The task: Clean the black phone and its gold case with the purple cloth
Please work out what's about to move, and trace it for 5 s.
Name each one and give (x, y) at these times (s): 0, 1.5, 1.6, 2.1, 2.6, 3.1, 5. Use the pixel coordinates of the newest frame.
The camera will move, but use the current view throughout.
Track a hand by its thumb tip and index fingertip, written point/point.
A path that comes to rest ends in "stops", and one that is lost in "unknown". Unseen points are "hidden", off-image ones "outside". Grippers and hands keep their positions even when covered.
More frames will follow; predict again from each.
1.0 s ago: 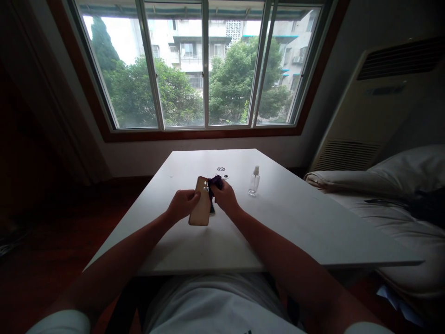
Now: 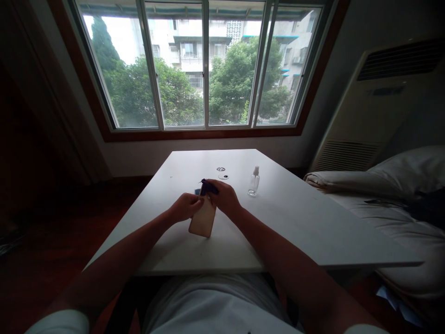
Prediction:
gold phone case: (204, 212) (203, 202) (204, 202) (205, 206) (204, 200) (208, 203) hidden
purple cloth: (208, 188) (203, 191) (203, 191) (206, 186) (206, 187) (207, 187) (201, 196)
left hand: (205, 200)/(200, 210) (198, 199)/(194, 204) (197, 199)/(193, 204) (201, 199)/(193, 208) (199, 194)/(196, 202) (208, 205)/(201, 203) unknown
right hand: (210, 191)/(204, 181) (207, 197)/(203, 185) (206, 197)/(203, 186) (208, 192)/(207, 183) (208, 192)/(207, 184) (211, 194)/(209, 182) (195, 199)/(198, 200)

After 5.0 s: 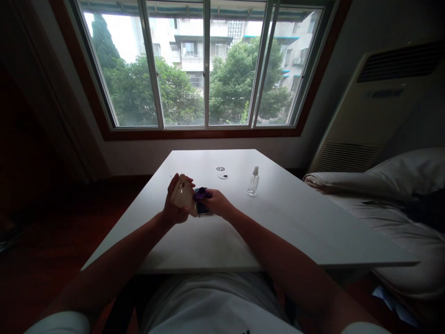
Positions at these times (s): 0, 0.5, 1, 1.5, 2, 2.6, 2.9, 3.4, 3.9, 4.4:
gold phone case: hidden (181, 193) (185, 197) (184, 197) (187, 193) (202, 178) (201, 179) (199, 180) (206, 183) (215, 198)
purple cloth: (202, 196) (196, 212) (201, 198) (198, 204) (197, 208) (206, 193) (208, 191) (206, 193) (208, 194) (222, 182)
right hand: (195, 199)/(199, 200) (190, 215)/(197, 218) (195, 197)/(196, 191) (193, 214)/(193, 203) (190, 215)/(195, 207) (204, 186)/(205, 197) (207, 183)/(209, 195) (201, 194)/(204, 200) (202, 194)/(206, 190) (221, 176)/(223, 177)

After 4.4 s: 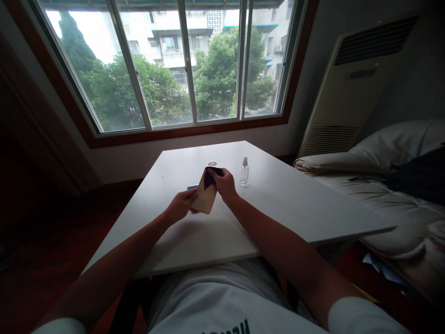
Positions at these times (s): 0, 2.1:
gold phone case: (206, 193) (189, 178)
left hand: (201, 193)/(203, 191) (184, 182)/(185, 183)
right hand: (210, 170)/(213, 171) (207, 184)/(207, 173)

